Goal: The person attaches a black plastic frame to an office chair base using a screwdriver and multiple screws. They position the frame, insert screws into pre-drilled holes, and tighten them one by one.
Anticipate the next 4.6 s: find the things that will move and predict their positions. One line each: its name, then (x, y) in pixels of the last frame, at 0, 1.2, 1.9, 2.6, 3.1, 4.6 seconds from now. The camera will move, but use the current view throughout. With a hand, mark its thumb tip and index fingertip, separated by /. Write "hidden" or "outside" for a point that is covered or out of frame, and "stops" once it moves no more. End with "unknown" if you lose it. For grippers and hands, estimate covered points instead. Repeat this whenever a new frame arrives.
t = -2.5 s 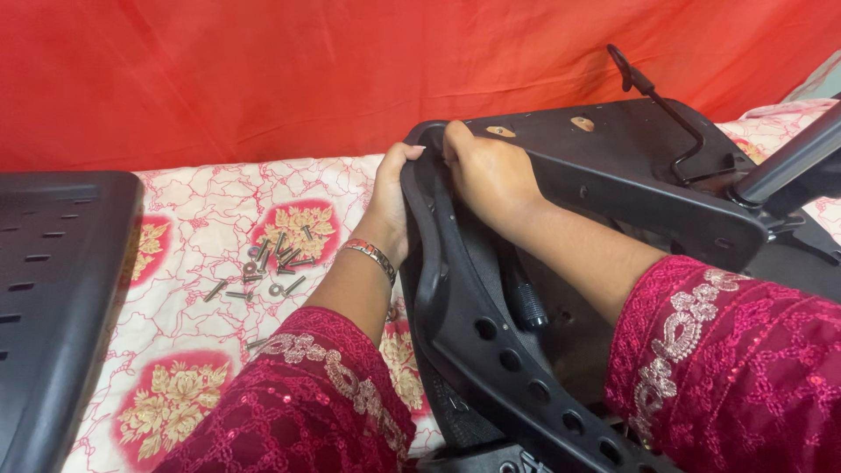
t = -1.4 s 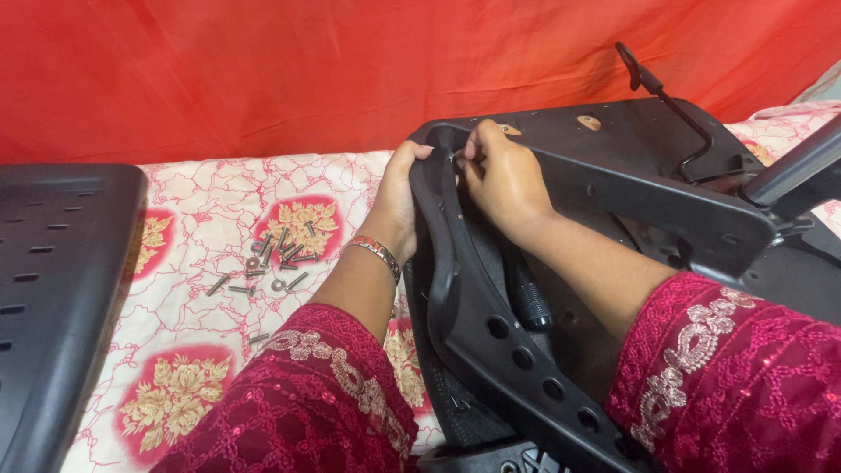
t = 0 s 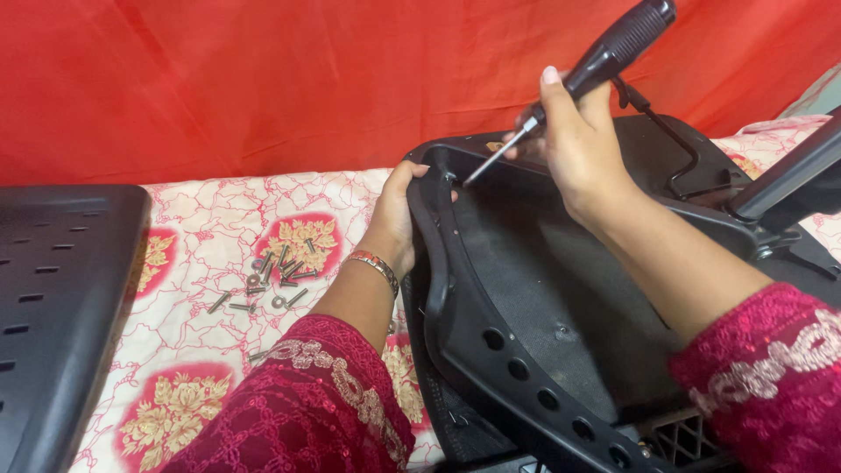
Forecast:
black-handled screwdriver: (573, 84) (515, 85) (472, 74) (456, 70) stops
right hand: (553, 72)/(553, 78) (496, 74)/(512, 79) (453, 83)/(468, 66) (433, 82)/(439, 62) (440, 98)/(463, 71) (433, 93)/(461, 55)

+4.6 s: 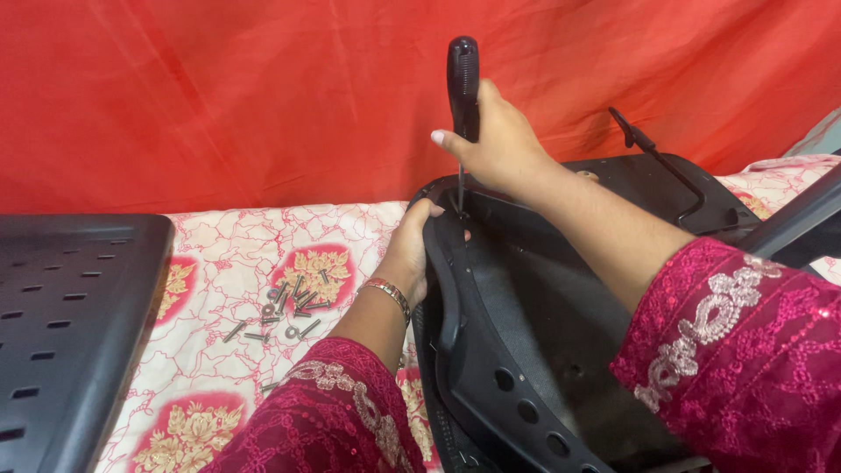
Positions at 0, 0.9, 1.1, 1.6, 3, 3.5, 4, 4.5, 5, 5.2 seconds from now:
black plastic armrest frame: (494, 359) (499, 359) (498, 361) (498, 362) (494, 359) (494, 361) (478, 334) (461, 303) stops
black-handled screwdriver: (464, 124) (455, 125) (463, 124) (463, 124) (468, 129) (495, 144) (563, 190) (545, 283) (538, 309) (541, 304)
small metal screw: (463, 215) (465, 217) (465, 218) (466, 218) (461, 219) (462, 222) (467, 197) stops
left hand: (436, 204)/(449, 211) (440, 206)/(453, 211) (441, 207)/(456, 209) (442, 205)/(455, 209) (436, 205)/(453, 212) (432, 205)/(446, 215) (431, 181)/(452, 200) (436, 170)/(449, 182) (459, 248)/(447, 271) (458, 290)/(449, 288)
right hand: (443, 139)/(470, 105) (433, 138)/(439, 95) (444, 147)/(474, 107) (440, 142)/(466, 102) (447, 143)/(452, 117) (465, 166)/(496, 150) (526, 201)/(542, 191) (551, 299)/(516, 278) (556, 318)/(516, 310) (572, 306)/(551, 291)

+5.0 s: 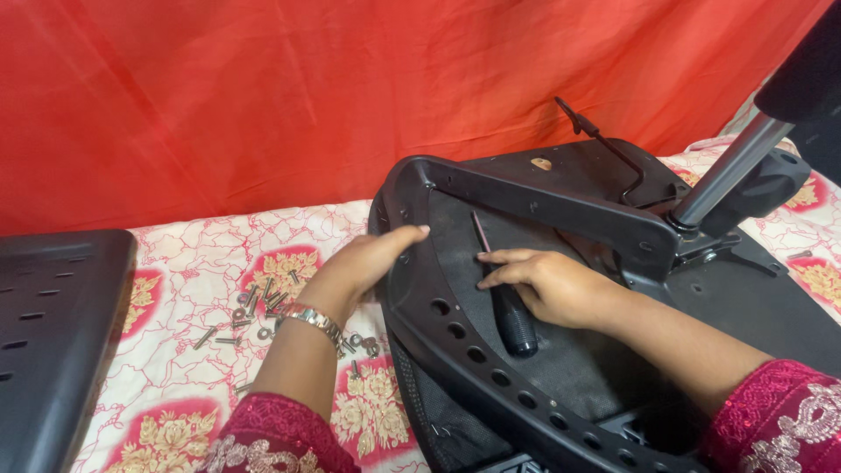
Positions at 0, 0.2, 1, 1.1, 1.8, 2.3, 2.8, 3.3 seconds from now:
black plastic armrest frame: (430, 289) (431, 287) (399, 222) (398, 219) (397, 232) stops
left hand: (422, 231)/(413, 255) (423, 271)/(417, 271) (384, 200)/(391, 202) (382, 196)/(388, 197) (383, 219)/(365, 209) (303, 285)/(301, 266) (310, 311)/(297, 289) (308, 293)/(306, 291)
right hand: (519, 290)/(481, 287) (532, 277)/(512, 265) (590, 207)/(611, 190) (590, 204)/(610, 188) (577, 216)/(597, 204) (535, 273)/(529, 258) (534, 274)/(529, 265) (591, 223)/(591, 215)

